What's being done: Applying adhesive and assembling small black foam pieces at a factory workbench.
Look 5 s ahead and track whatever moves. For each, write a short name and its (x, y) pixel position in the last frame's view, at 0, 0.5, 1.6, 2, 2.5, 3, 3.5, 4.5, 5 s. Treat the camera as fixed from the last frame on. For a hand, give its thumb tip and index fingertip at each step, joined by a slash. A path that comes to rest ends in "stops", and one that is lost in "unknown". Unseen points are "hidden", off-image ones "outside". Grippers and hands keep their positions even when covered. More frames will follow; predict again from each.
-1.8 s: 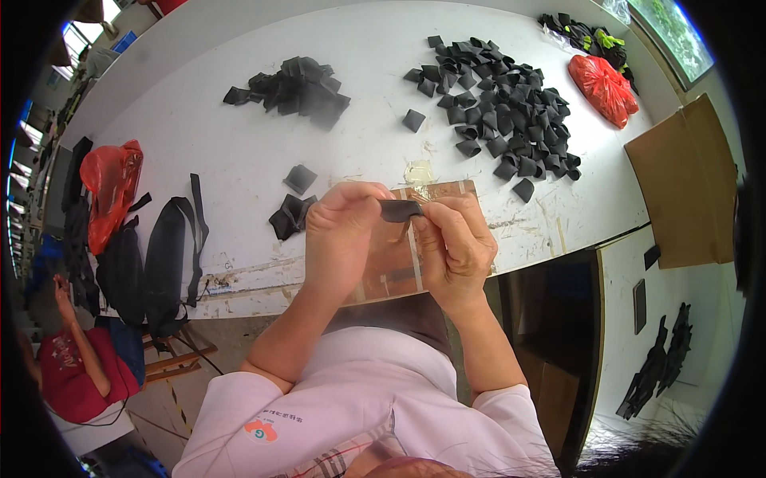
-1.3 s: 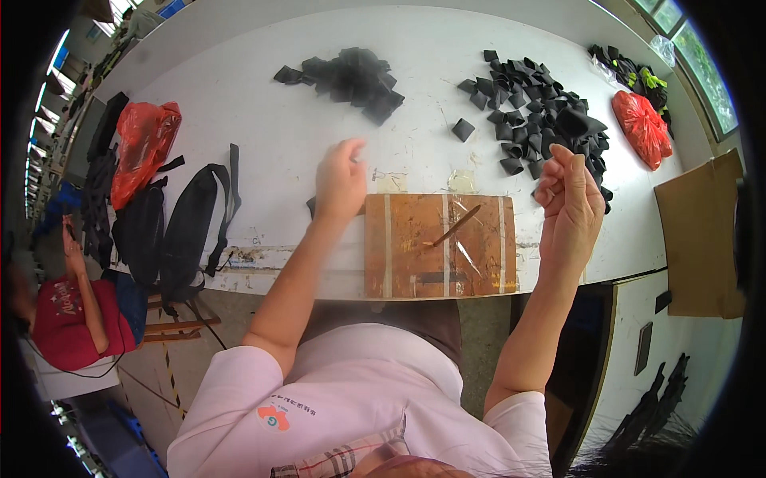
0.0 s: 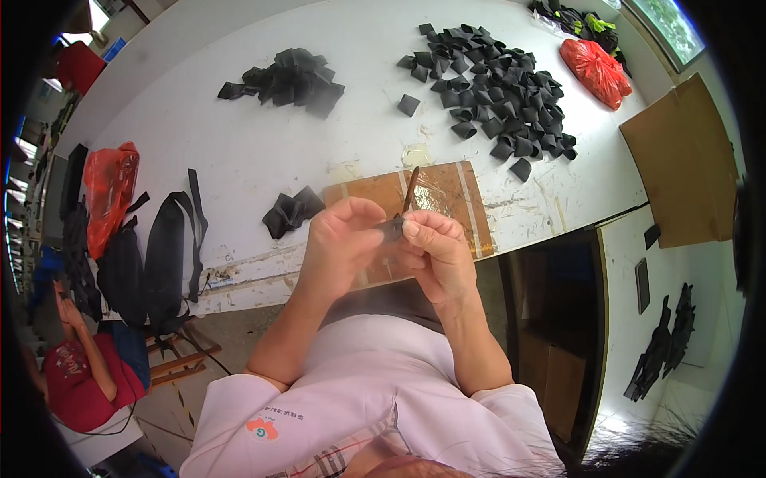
small black foam piece: (391, 229) (402, 196) (450, 141) hidden hidden hidden hidden hidden hidden
small black foam piece: (308, 201) (308, 201) (310, 199) (311, 199) (333, 206) (368, 218) (389, 235) (393, 171) (401, 180)
left hand: (379, 226)/(379, 211) (386, 178)/(396, 164) (332, 175)/(338, 165) (322, 210)/(301, 198) (303, 187)/(296, 192) (374, 238)/(373, 234) (373, 229)/(375, 214) (353, 159)/(368, 155) (392, 188)/(399, 177)
right hand: (407, 222)/(409, 223) (419, 167)/(410, 192) (479, 148)/(470, 159) (393, 237)/(387, 248) (367, 245)/(368, 254) (379, 232)/(383, 223) (407, 226)/(402, 241) (412, 194)/(424, 175) (425, 197)/(430, 186)

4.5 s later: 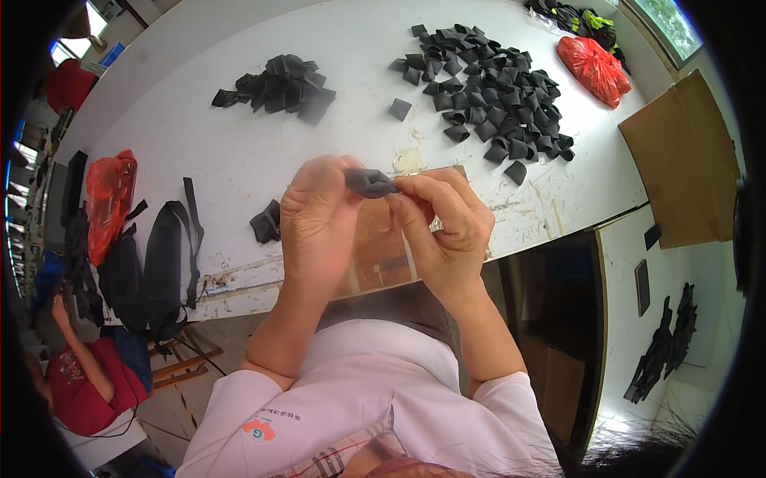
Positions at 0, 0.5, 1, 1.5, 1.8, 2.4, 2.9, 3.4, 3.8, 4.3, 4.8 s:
small black foam piece: (371, 183) (380, 190) (406, 173) hidden hidden hidden hidden hidden hidden hidden hidden
small black foam piece: hidden hidden (254, 232) (273, 231) (287, 231) (322, 230) (354, 229) (352, 239) (357, 232) (374, 248) (396, 235)
left hand: (330, 172)/(345, 168) (375, 198)/(382, 186) (321, 192)/(330, 189) (274, 215)/(259, 219) (272, 216)/(266, 217) (321, 238)/(324, 236) (340, 239)/(344, 234) (348, 243)/(348, 240) (343, 234)/(341, 235) (361, 252)/(360, 241) (384, 235)/(384, 224)
right hand: (393, 205)/(403, 186) (408, 207)/(412, 196) (448, 163)/(441, 169) (377, 239)/(375, 251) (358, 252)/(363, 261) (334, 250)/(337, 236) (356, 252)/(360, 238) (358, 253)/(360, 246) (366, 254)/(364, 243) (390, 247)/(387, 247) (411, 225)/(409, 241)

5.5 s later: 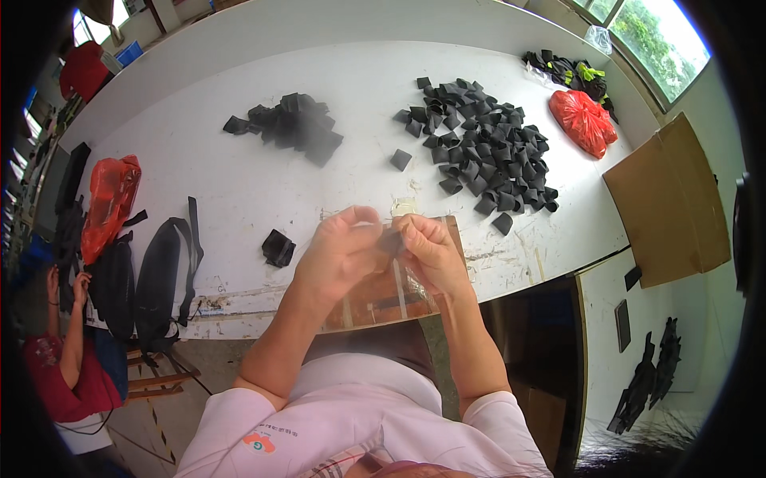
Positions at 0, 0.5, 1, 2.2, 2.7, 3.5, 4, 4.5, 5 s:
small black foam piece: (390, 241) (381, 245) (395, 243) (383, 243) (391, 235) (391, 237) (388, 234) (396, 221) (424, 300)
left hand: (373, 227)/(375, 225) (376, 231)/(384, 214) (386, 232)/(392, 226) (354, 235)/(362, 226) (389, 238)/(395, 227) (381, 241)/(389, 230) (387, 237)/(386, 231) (391, 244)/(373, 198) (410, 327)/(409, 300)
right hand: (408, 221)/(406, 244) (402, 223)/(403, 247) (397, 243)/(404, 226) (398, 249)/(401, 240) (397, 245)/(396, 233) (397, 260)/(413, 235) (389, 248)/(401, 237) (398, 240)/(411, 235) (409, 317)/(420, 315)

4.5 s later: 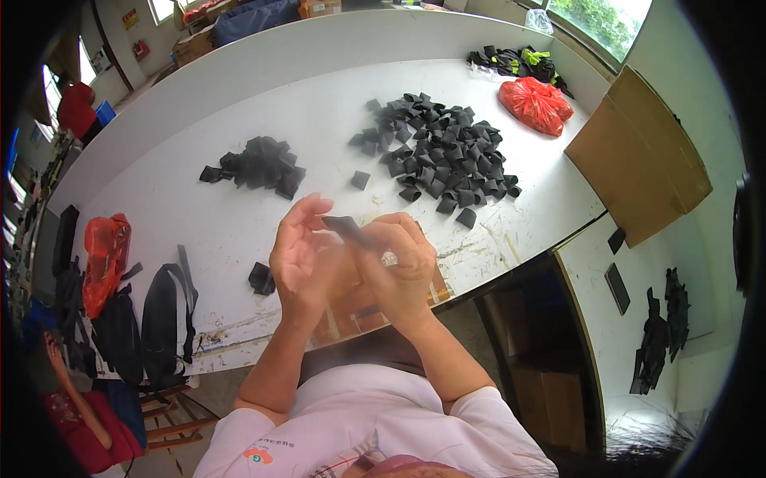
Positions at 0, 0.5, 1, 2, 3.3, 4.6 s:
small black foam piece: (346, 229) (383, 294) (400, 310) (444, 359) hidden hidden
small black foam piece: (261, 278) (261, 278) (261, 278) (261, 278) (273, 273) (344, 248)
left hand: (343, 249)/(322, 213) (374, 320)/(371, 296) (392, 328)/(392, 318) (465, 443)/(471, 447) (274, 274)/(265, 270) (327, 245)/(334, 234)
right hand: (351, 246)/(360, 239) (372, 311)/(383, 309) (394, 323)/(401, 315) (445, 362)/(443, 370) (381, 334)/(381, 334) (362, 220)/(363, 246)

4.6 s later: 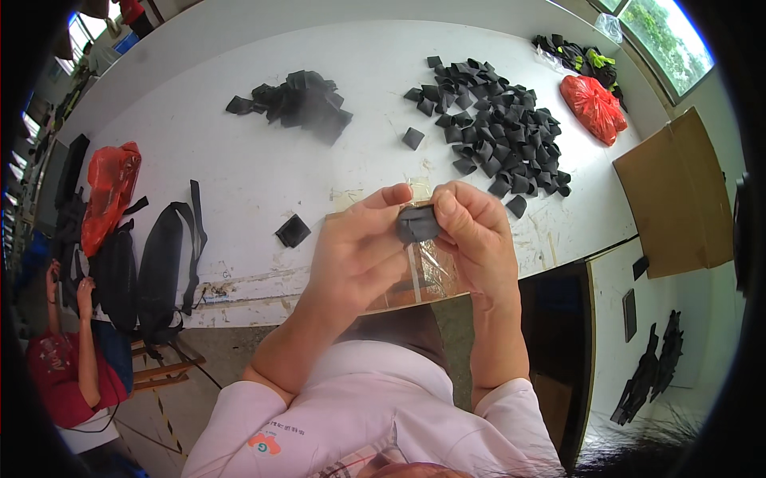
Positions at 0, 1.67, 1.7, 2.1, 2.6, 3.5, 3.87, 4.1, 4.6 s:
small black foam piece: (418, 223) (414, 207) (416, 209) hidden hidden hidden hidden hidden hidden
small black foam piece: (292, 232) (292, 232) (292, 232) (318, 229) (400, 272) (387, 295) (392, 297) (395, 289) (394, 291)
left hand: (390, 213)/(402, 201) (355, 205)/(358, 199) (337, 205)/(336, 196) (312, 236)/(309, 236) (372, 258)/(389, 261) (381, 290)/(383, 285) (386, 286)/(388, 291) (395, 280)/(395, 287) (372, 275)/(383, 275)
right hand: (441, 192)/(432, 223) (431, 214)/(435, 213) (437, 210)/(440, 211) (388, 268)/(395, 260) (412, 254)/(402, 259) (396, 274)/(393, 275) (402, 274)/(398, 275) (398, 272)/(397, 272) (404, 275)/(397, 276)

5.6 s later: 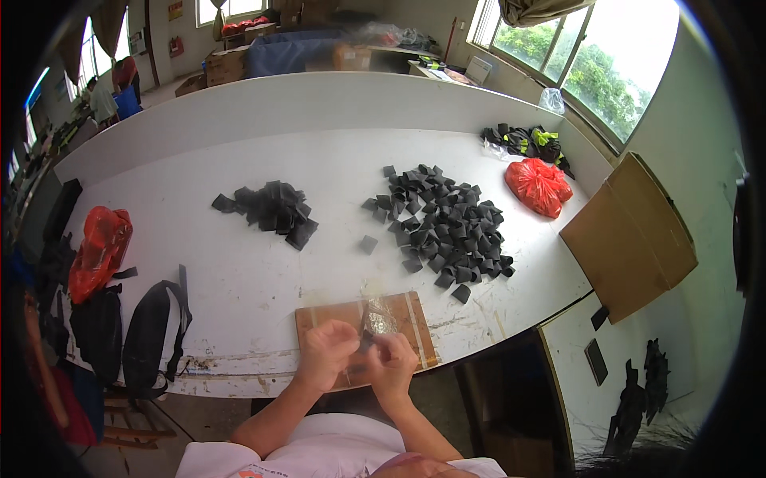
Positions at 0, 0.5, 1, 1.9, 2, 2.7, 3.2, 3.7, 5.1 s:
small black foam piece: (366, 343) (365, 348) (362, 315) (360, 314) (361, 314) hidden hidden hidden hidden
bunch of flat black foam pieces: (279, 212) (279, 212) (279, 212) (279, 212) (279, 212) (282, 212) (292, 223) (299, 288) (299, 298)
left hand: (353, 345)/(351, 335) (351, 338)/(352, 328) (352, 307)/(353, 295) (356, 321)/(359, 315) (359, 323)/(362, 320) (313, 227)/(291, 194) (284, 228)/(293, 223) (289, 320)/(303, 302) (310, 352)/(309, 340)
right hand: (373, 345)/(375, 338) (379, 332)/(378, 346) (369, 308)/(367, 320) (373, 327)/(375, 317) (374, 323)/(378, 318) (433, 285)/(434, 282) (419, 316)/(420, 314) (421, 315)/(420, 314) (341, 340)/(333, 342)

